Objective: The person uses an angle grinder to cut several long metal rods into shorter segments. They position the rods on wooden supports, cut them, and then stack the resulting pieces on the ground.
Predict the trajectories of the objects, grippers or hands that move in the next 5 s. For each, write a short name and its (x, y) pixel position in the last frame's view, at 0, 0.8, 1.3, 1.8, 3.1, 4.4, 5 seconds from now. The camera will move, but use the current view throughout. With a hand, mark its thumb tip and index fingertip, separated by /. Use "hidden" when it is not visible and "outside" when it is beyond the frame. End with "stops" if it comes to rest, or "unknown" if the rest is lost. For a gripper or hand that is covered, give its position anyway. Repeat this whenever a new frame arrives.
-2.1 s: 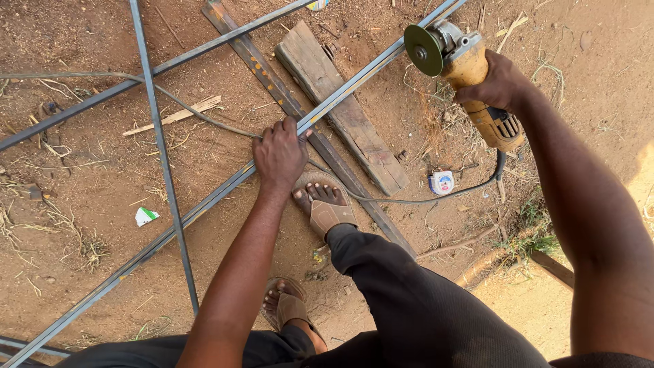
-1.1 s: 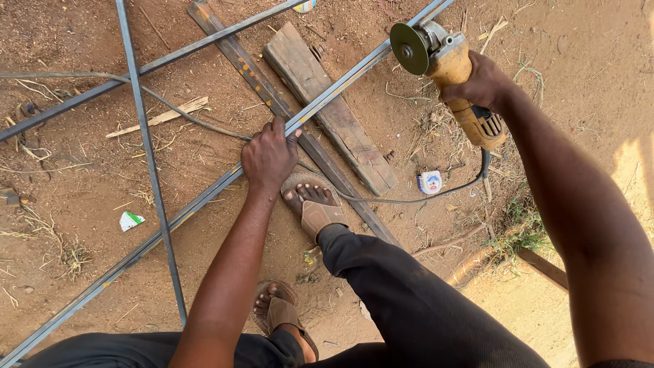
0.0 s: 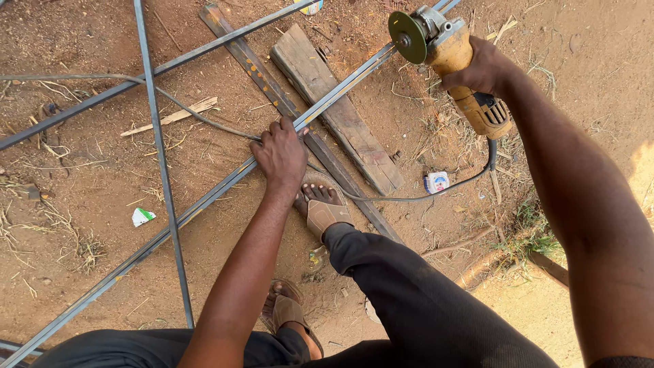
yellow angle grinder: (455, 67) (452, 64) (450, 63) (453, 68) (454, 53) (462, 66) (461, 69)
right hand: (442, 91)/(450, 58) (442, 88)/(447, 56) (437, 85)/(442, 57) (443, 90)/(447, 63) (443, 77)/(449, 49) (451, 91)/(457, 63) (452, 93)/(458, 66)

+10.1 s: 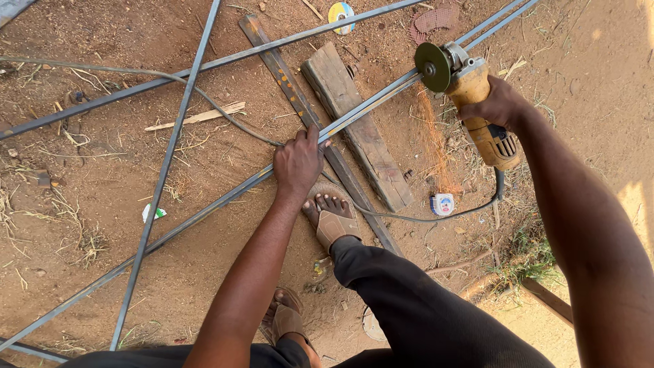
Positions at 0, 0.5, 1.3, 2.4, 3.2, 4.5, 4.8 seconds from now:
yellow angle grinder: (473, 97) (470, 102) (478, 102) (484, 106) (520, 170) (549, 167) (530, 191)
pair of long square steel rods: (242, 188) (247, 187) (258, 195) (260, 188) (282, 167) (256, 177) (236, 177)
left hand: (315, 145)/(308, 127) (316, 145)/(306, 142) (315, 157)/(310, 140) (316, 152)/(310, 137) (468, 221)/(453, 215) (281, 183)/(251, 166) (242, 178)/(232, 174)
right hand: (459, 120)/(467, 94) (457, 123)/(463, 98) (460, 125)/(466, 100) (466, 126)/(472, 99) (500, 174)/(489, 153) (525, 159)/(543, 162) (415, 141)/(432, 118)

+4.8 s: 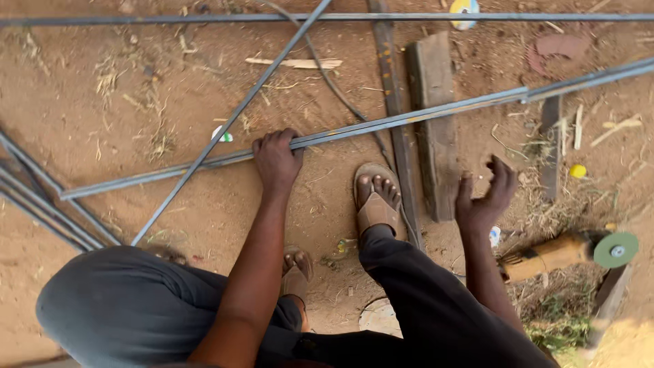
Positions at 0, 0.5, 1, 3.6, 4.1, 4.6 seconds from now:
pair of long square steel rods: (296, 143) (307, 144) (304, 139) (203, 246) hidden hidden
single square steel rod: (253, 92) (253, 92) (270, 65) outside outside hidden
bundle of square steel rods: (46, 208) (46, 208) (46, 208) (173, 275) (157, 304) (161, 285)
left hand: (302, 146)/(296, 138) (252, 145)/(224, 135) (226, 95)/(229, 93) (220, 303)/(197, 314) (202, 305)/(173, 331) (208, 293)/(199, 308)
right hand: (469, 174)/(493, 159) (326, 154)/(331, 137) (326, 149)/(340, 139) (160, 178)/(155, 178) unknown

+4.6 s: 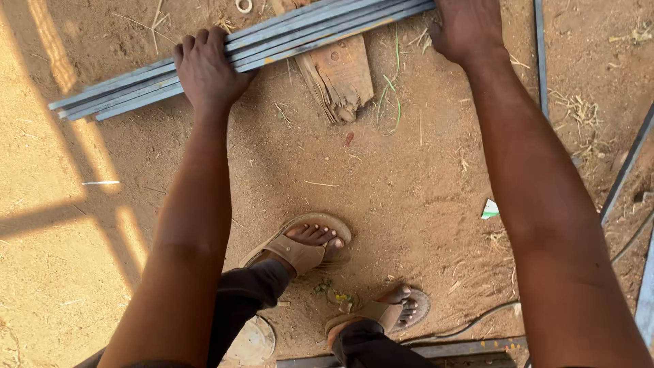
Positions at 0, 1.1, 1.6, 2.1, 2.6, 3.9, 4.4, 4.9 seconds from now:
single square steel rod: hidden (650, 251) (565, 228) (568, 235) (563, 225) hidden hidden hidden
bundle of square steel rods: (317, 27) (436, 37) stops
left hand: (257, 69)/(220, 45) (550, 159)/(587, 144) (541, 138)/(545, 123) (554, 157)/(561, 150) (550, 143)/(552, 137) (497, 286)/(493, 282) (494, 289)/(492, 285) (496, 314)/(502, 301)
right hand: (432, 30)/outside outside/(513, 367) outside outside/(469, 367) outside (492, 290)/(486, 280) (494, 294)/(486, 283) (487, 289)/(483, 279)

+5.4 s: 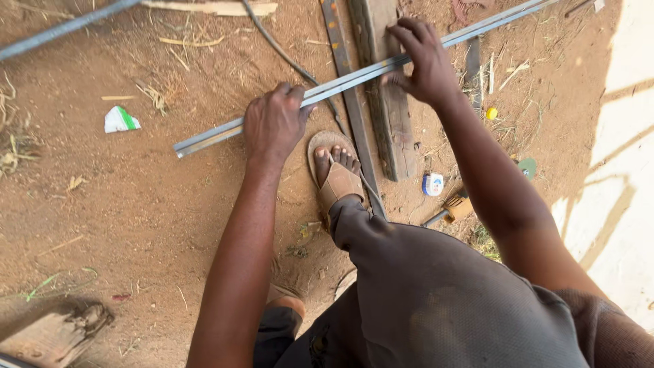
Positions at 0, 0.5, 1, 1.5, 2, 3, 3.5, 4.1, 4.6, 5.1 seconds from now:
pair of square steel rod offcuts: (378, 70) (382, 67) (322, 101) (305, 104) (282, 118) (259, 139) (276, 130) stops
single square steel rod: (66, 29) (66, 29) (66, 29) (66, 29) (66, 29) (219, 93) (282, 118) stops
left hand: (306, 103)/(295, 89) (296, 105)/(289, 87) (164, 148)/(143, 130) (162, 145)/(144, 123) (160, 143)/(136, 121) (67, 127)/outside (199, 130)/(188, 119) (207, 131)/(193, 120) (206, 127)/(196, 116) (205, 127)/(199, 116)
right hand: (381, 81)/(389, 26) (415, 48)/(422, 46) (330, 107)/(331, 88) (308, 111)/(316, 97) (279, 99)/(275, 74) (241, 91)/(248, 81) (331, 108)/(330, 97) (333, 105)/(330, 94) (336, 103)/(328, 94) (330, 106)/(330, 98)

